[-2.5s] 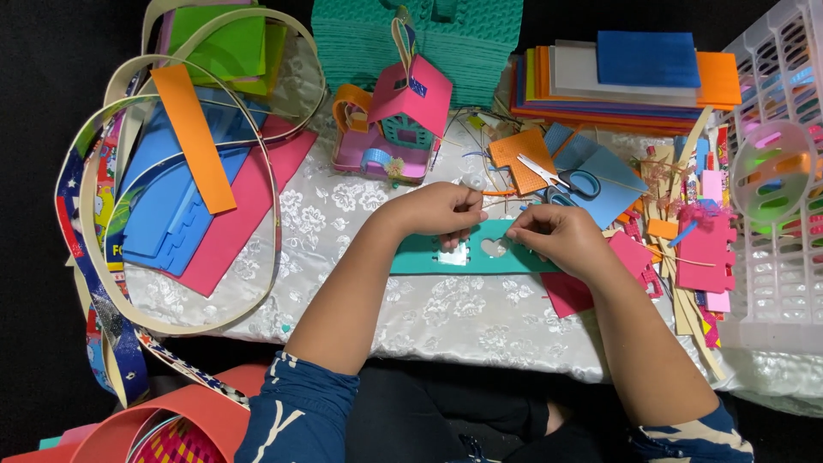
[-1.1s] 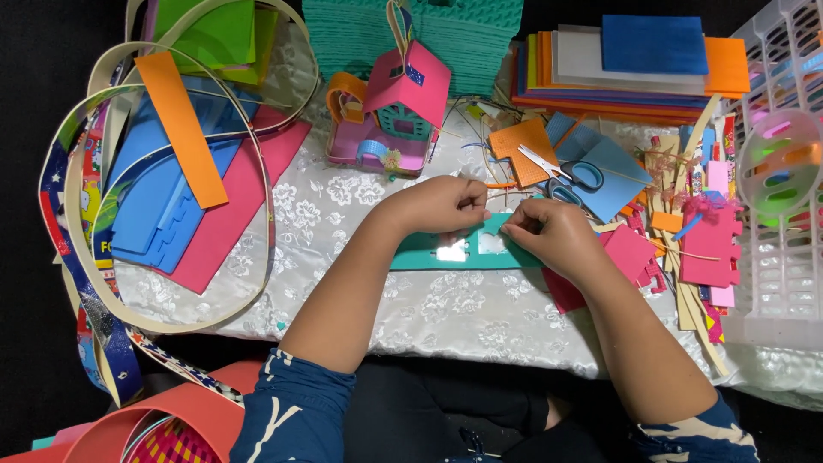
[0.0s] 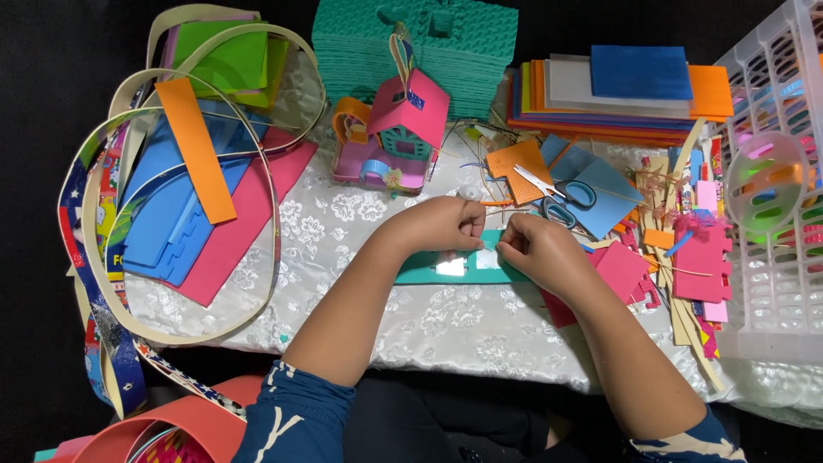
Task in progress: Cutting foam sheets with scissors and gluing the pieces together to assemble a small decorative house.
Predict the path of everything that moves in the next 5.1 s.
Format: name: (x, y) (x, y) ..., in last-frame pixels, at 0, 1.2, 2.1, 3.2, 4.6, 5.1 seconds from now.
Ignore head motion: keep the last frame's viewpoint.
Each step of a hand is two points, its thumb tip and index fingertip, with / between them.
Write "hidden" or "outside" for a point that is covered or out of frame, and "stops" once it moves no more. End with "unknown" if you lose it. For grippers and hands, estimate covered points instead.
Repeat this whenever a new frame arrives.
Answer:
small translucent glue bottle: hidden (469, 198) hidden (472, 161) stops
left hand: (476, 250)/(473, 245) (473, 257)/(473, 245) (476, 223)/(465, 224) (477, 176)/(463, 165) (422, 264)/(415, 236) (431, 310)/(416, 248)
right hand: (501, 248)/(508, 248) (507, 250)/(510, 241) (509, 246)/(514, 239) (510, 241)/(512, 238) (552, 222)/(561, 219) (551, 219)/(568, 224)

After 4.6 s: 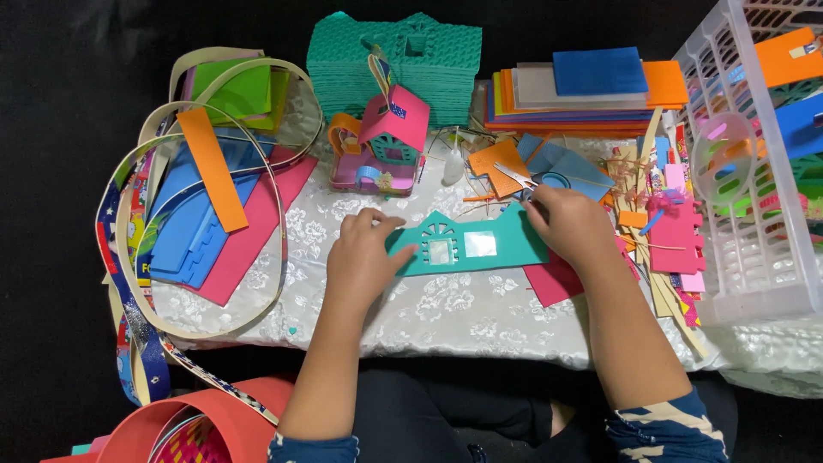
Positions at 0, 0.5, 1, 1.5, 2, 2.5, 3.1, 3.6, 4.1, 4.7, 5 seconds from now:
teal foam house wall strip with cutouts: (463, 246) (463, 252) (463, 252) (458, 250) (462, 251) (466, 252) (457, 254) (458, 252) (459, 251) (468, 246) (479, 239)
left hand: (409, 250)/(401, 227) (418, 291)/(402, 237) (416, 291)/(390, 230) (412, 286)/(399, 231) (416, 288)/(408, 239) (425, 289)/(424, 250) (424, 285)/(423, 254) (426, 285)/(426, 254) (428, 279)/(427, 249) (421, 234)/(428, 215) (425, 223)/(427, 209)
right hand: (527, 210)/(536, 207) (525, 207)/(542, 211) (537, 204)/(538, 208) (508, 226)/(517, 205) (509, 219)/(514, 193) (509, 202)/(493, 197) (477, 214)/(469, 205) (477, 219)/(472, 213) (480, 219)/(473, 213) (506, 196)/(501, 204) (530, 180)/(518, 195)

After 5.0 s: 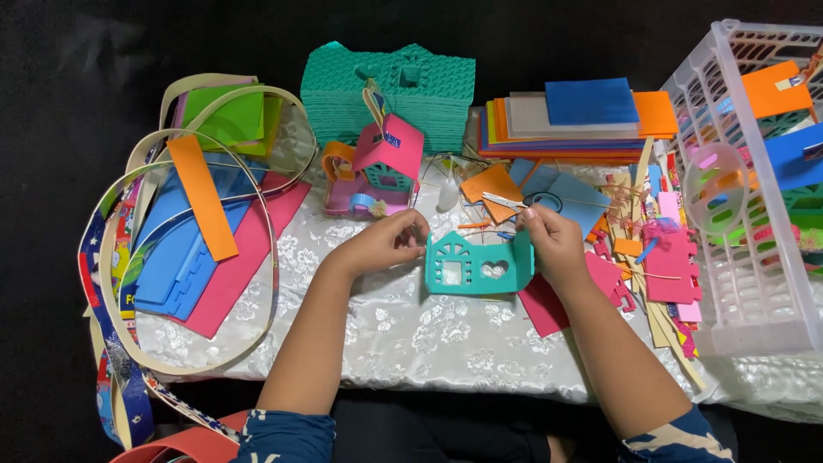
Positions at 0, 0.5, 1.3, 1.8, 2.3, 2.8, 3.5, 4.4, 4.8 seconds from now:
left hand: (422, 254)/(424, 238) (425, 262)/(433, 236) (430, 275)/(438, 239) (438, 277)/(447, 240) (442, 279)/(446, 242) (441, 277)/(446, 242) (436, 275)/(447, 240) (438, 263)/(454, 245) (440, 274)/(450, 258)
right hand: (528, 209)/(516, 224) (501, 226)/(502, 234) (516, 218)/(511, 234) (552, 201)/(523, 220) (542, 217)/(509, 212) (532, 238)/(504, 215) (481, 271)/(476, 217) (484, 280)/(483, 237) (480, 283)/(475, 240)

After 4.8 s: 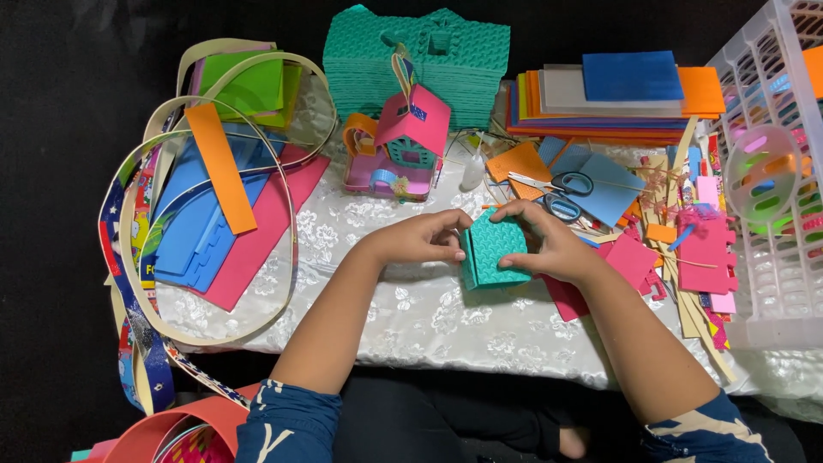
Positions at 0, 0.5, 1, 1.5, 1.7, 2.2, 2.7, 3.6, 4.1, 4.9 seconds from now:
teal foam house wall strip with cutouts: (494, 251) (497, 239) (497, 238) (496, 239) (496, 239) (496, 238) (497, 240) (486, 218) (486, 216) (520, 220)
left hand: (459, 254)/(470, 238) (469, 243)/(474, 232) (469, 242)/(474, 231) (469, 243)/(476, 232) (469, 244)/(475, 233) (469, 243)/(474, 232) (473, 244)/(487, 235) (451, 219)/(459, 204) (453, 216)/(459, 200) (464, 220)/(469, 194)
right hand: (501, 264)/(497, 220) (511, 248)/(505, 205) (509, 246)/(501, 204) (505, 248)/(498, 206) (506, 248)/(499, 206) (505, 246)/(496, 205) (503, 245)/(494, 203) (534, 223)/(529, 200) (516, 224)/(523, 217) (550, 199)/(555, 201)

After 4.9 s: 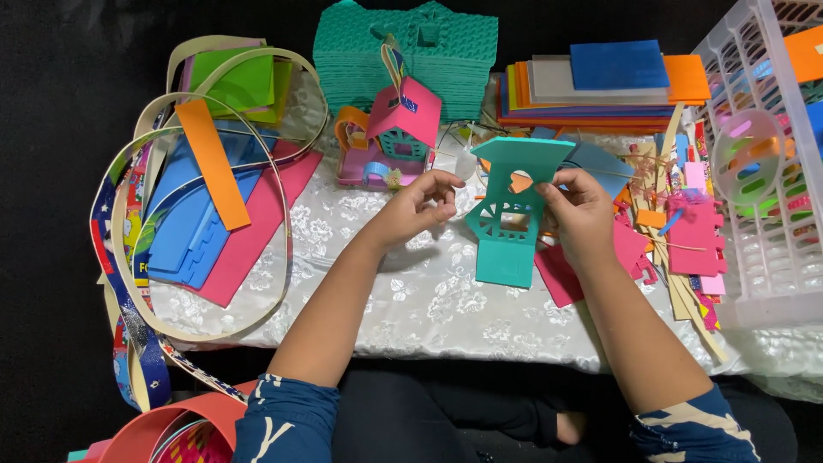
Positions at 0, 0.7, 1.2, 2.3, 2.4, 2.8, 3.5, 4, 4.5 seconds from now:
teal foam house wall strip with cutouts: (512, 208) (484, 236) (469, 238) (478, 232) (477, 232) (473, 234) (474, 229) (478, 230) (471, 226)
left hand: (457, 209)/(461, 184) (471, 221)/(475, 211) (470, 222)/(476, 208) (448, 222)/(470, 200) (453, 210)/(466, 195) (459, 219)/(469, 195) (473, 209)/(478, 166) (471, 211)/(476, 160) (455, 199)/(467, 163)
right hand: (541, 187)/(545, 189) (496, 221)/(501, 206) (486, 232)/(487, 215) (507, 208)/(495, 200) (507, 208)/(492, 201) (504, 214)/(490, 206) (508, 214)/(488, 197) stops

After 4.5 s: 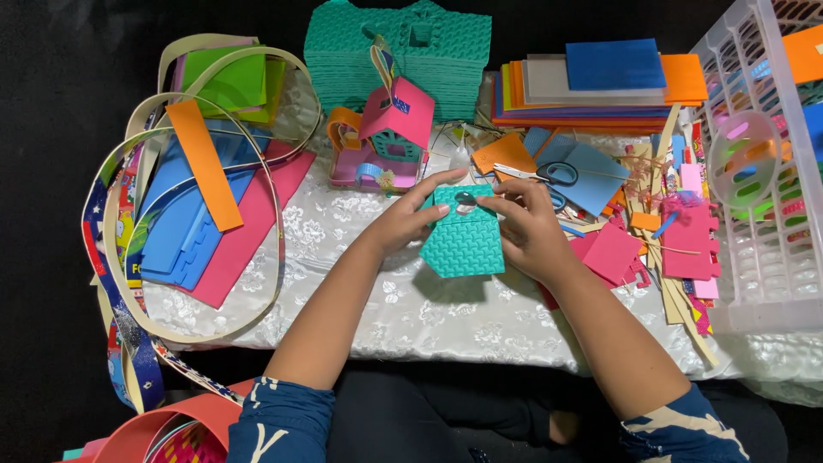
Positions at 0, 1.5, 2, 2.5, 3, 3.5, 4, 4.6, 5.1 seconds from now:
teal foam house wall strip with cutouts: (463, 230) (473, 242) (485, 228) (490, 229) (484, 217) stops
left hand: (447, 202)/(459, 166) (456, 226)/(470, 197) (422, 221)/(437, 212) (458, 273)/(475, 253) (454, 246)/(453, 240) (450, 246)/(456, 242) (451, 246)/(457, 239) (443, 243)/(450, 232) (480, 248)/(488, 198)
right hand: (496, 220)/(479, 200) (498, 213)/(501, 200) (514, 200)/(514, 185) (515, 194)/(512, 183) (514, 201)/(502, 188) (522, 201)/(495, 193) stops

